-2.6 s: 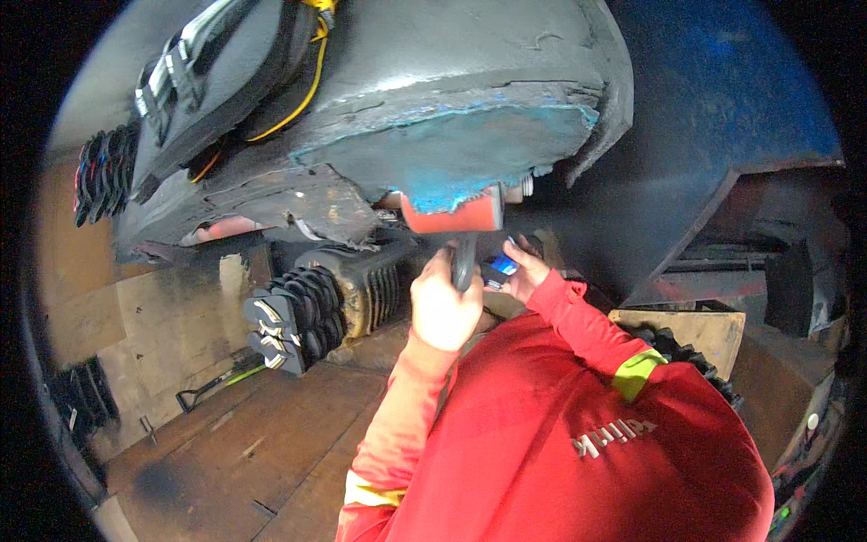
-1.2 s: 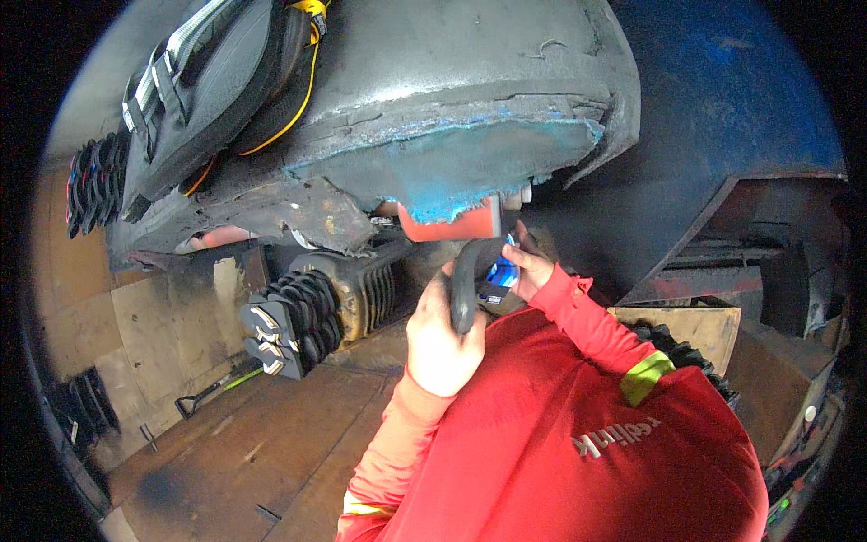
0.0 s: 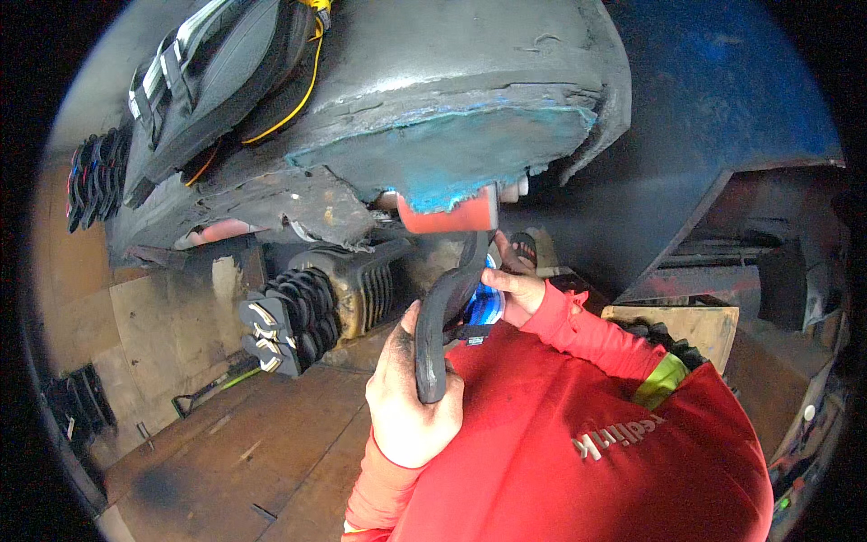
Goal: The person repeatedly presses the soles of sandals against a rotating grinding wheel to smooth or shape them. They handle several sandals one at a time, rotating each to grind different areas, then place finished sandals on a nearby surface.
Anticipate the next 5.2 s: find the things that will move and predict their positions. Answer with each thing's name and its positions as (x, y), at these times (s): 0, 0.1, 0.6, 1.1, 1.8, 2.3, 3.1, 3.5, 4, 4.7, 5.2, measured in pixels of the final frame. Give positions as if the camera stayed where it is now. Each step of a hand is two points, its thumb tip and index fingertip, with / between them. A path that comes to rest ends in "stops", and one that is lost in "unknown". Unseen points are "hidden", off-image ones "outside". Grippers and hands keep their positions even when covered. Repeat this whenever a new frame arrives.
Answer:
black flip-flop with blue and white strap: (452, 306) (457, 289) (444, 333) (454, 338) (457, 330) (461, 334) (486, 330) (478, 281) (492, 305) (488, 271) (487, 274)
left hand: (448, 364)/(417, 299) (446, 343)/(422, 279) (429, 395)/(404, 329) (437, 427)/(408, 367) (445, 396)/(423, 361) (481, 281)/(475, 234) (493, 284)/(477, 226) (482, 258)/(469, 250) (497, 229)/(472, 242) (489, 262)/(478, 249) (487, 240)/(470, 248)
right hand: (485, 267)/(478, 229) (486, 257)/(472, 220) (469, 288)/(480, 244) (485, 303)/(485, 240) (478, 321)/(504, 236) (465, 322)/(479, 230) (488, 323)/(496, 217) (476, 315)/(470, 249) (487, 295)/(473, 242) (488, 294)/(486, 246) (486, 308)/(484, 260)

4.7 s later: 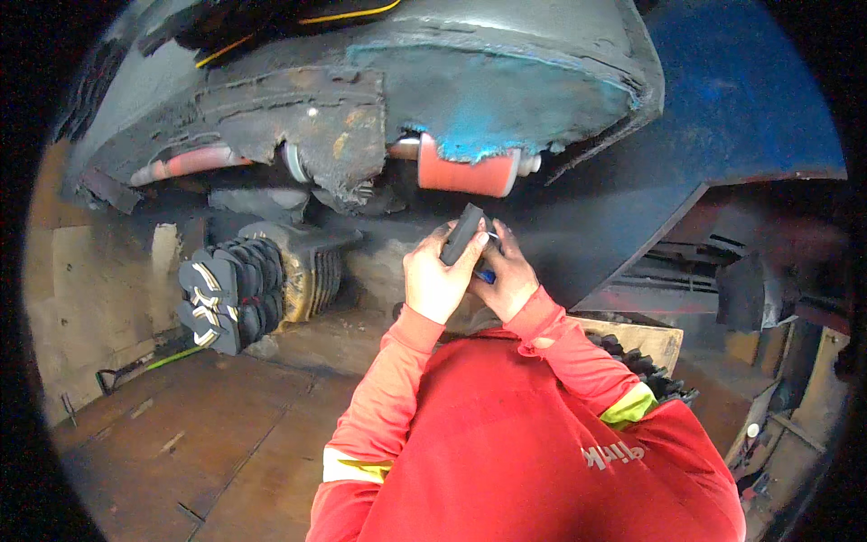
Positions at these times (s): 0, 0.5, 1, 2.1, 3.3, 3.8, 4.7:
black flip-flop with blue and white strap: (471, 251) (468, 255) (468, 240) (471, 237) (474, 232) (478, 225) (456, 239)
left hand: (480, 237)/(467, 225) (476, 218)/(456, 226) (485, 229)/(472, 223) (483, 222)/(470, 220) (485, 230)/(466, 225) (474, 242)/(461, 228) (443, 264)/(420, 235)
right hand: (464, 277)/(470, 228) (463, 290)/(462, 243) (463, 270)/(464, 232) (465, 278)/(467, 237) (470, 266)/(462, 225) (465, 258)/(458, 237) (505, 222)/(497, 216)

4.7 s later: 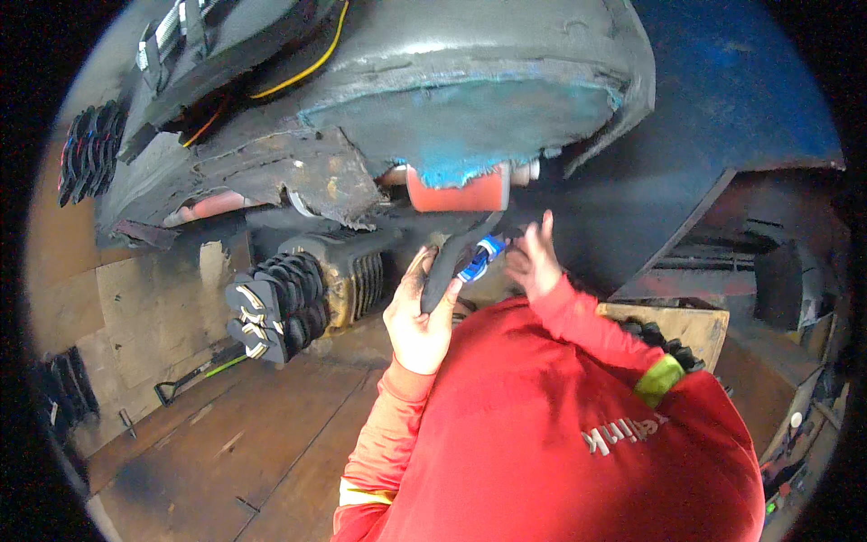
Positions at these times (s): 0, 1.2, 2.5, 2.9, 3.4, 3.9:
black flip-flop with blue and white strap: (465, 255) (450, 254) (460, 315) (469, 307) (466, 302) (492, 288)
left hand: (454, 281)/(429, 254) (440, 281)/(428, 250) (438, 393)/(424, 350) (452, 393)/(437, 354) (491, 285)/(457, 229) (501, 262)/(490, 215)
right hand: (525, 222)/(520, 213) (476, 220)/(453, 230) (488, 250)/(488, 211) (487, 245)/(487, 198) (479, 240)/(466, 223) (500, 204)/(481, 197)

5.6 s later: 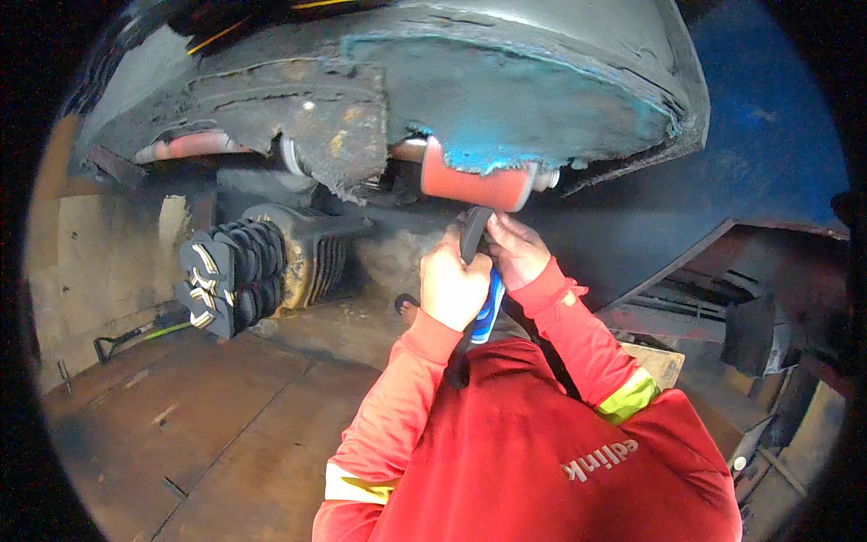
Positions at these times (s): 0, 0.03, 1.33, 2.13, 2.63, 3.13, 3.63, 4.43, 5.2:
black flip-flop with blue and white strap: (477, 301) (478, 302) (467, 294) (478, 278) (463, 280) (473, 281) (461, 255) (476, 258) (470, 250)
left hand: (477, 253)/(470, 217) (477, 255)/(470, 217) (475, 228)/(450, 237) (475, 237)/(460, 217) (483, 239)/(456, 240) (486, 225)/(453, 236) (483, 241)/(451, 227) (495, 226)/(461, 230) (495, 234)/(456, 233)
right hand: (492, 219)/(473, 215) (492, 220)/(474, 216) (452, 300)/(449, 233) (458, 295)/(470, 202) (442, 307)/(453, 238) (451, 301)/(461, 242) (433, 283)/(463, 224) (453, 290)/(469, 240) (444, 287)/(459, 240)

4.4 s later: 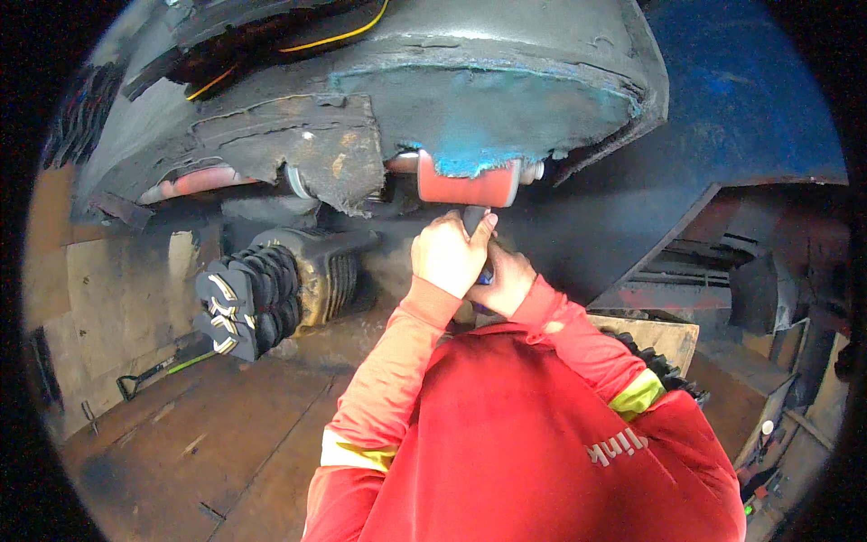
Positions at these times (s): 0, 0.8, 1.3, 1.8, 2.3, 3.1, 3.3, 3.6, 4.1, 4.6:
black flip-flop with blue and white strap: (478, 255) (470, 250) (476, 246) (476, 239) (476, 236) (475, 255) (480, 242) (474, 240) (484, 230) (446, 310)
left hand: (492, 222)/(461, 231) (492, 230)/(456, 234) (501, 237)/(466, 237) (499, 237)/(465, 225) (502, 231)/(466, 218) (496, 226)/(471, 229) (495, 241)/(473, 228) (492, 244)/(466, 227) (478, 264)/(456, 238) (389, 301)/(372, 261)
right hand: (461, 288)/(469, 239) (452, 286)/(461, 241) (454, 293)/(478, 228) (461, 279)/(474, 225) (461, 275)/(480, 218) (461, 285)/(479, 232) (465, 277)/(488, 224) (456, 277)/(477, 226) (467, 282)/(469, 248) (505, 291)/(498, 257)

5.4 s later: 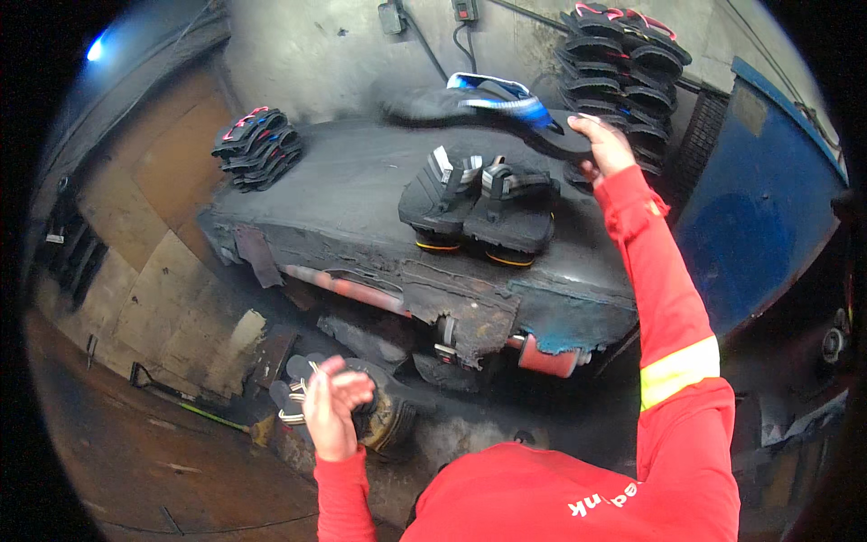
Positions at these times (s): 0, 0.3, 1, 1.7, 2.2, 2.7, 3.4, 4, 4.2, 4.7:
black flip-flop with blue and white strap: (481, 106) (483, 153) (513, 170) stops
black flip-flop with blue strap: hidden hidden hidden outside (607, 483) (525, 409) (537, 402) stops
left hand: (317, 373)/(340, 361) (343, 427)/(357, 425) (415, 424)/(422, 425) (428, 426)/(422, 429) (549, 480)/(573, 447) (528, 414)/(520, 398) (540, 398)/(531, 395) (552, 396)/(530, 402) (548, 399)/(534, 397) (547, 399)/(536, 394)
right hand: (572, 119)/(569, 119) (543, 158)/(551, 162) (616, 210)/(612, 195) outside (597, 517)/(616, 478) (507, 435)/(522, 395) (512, 428)/(536, 393) stops

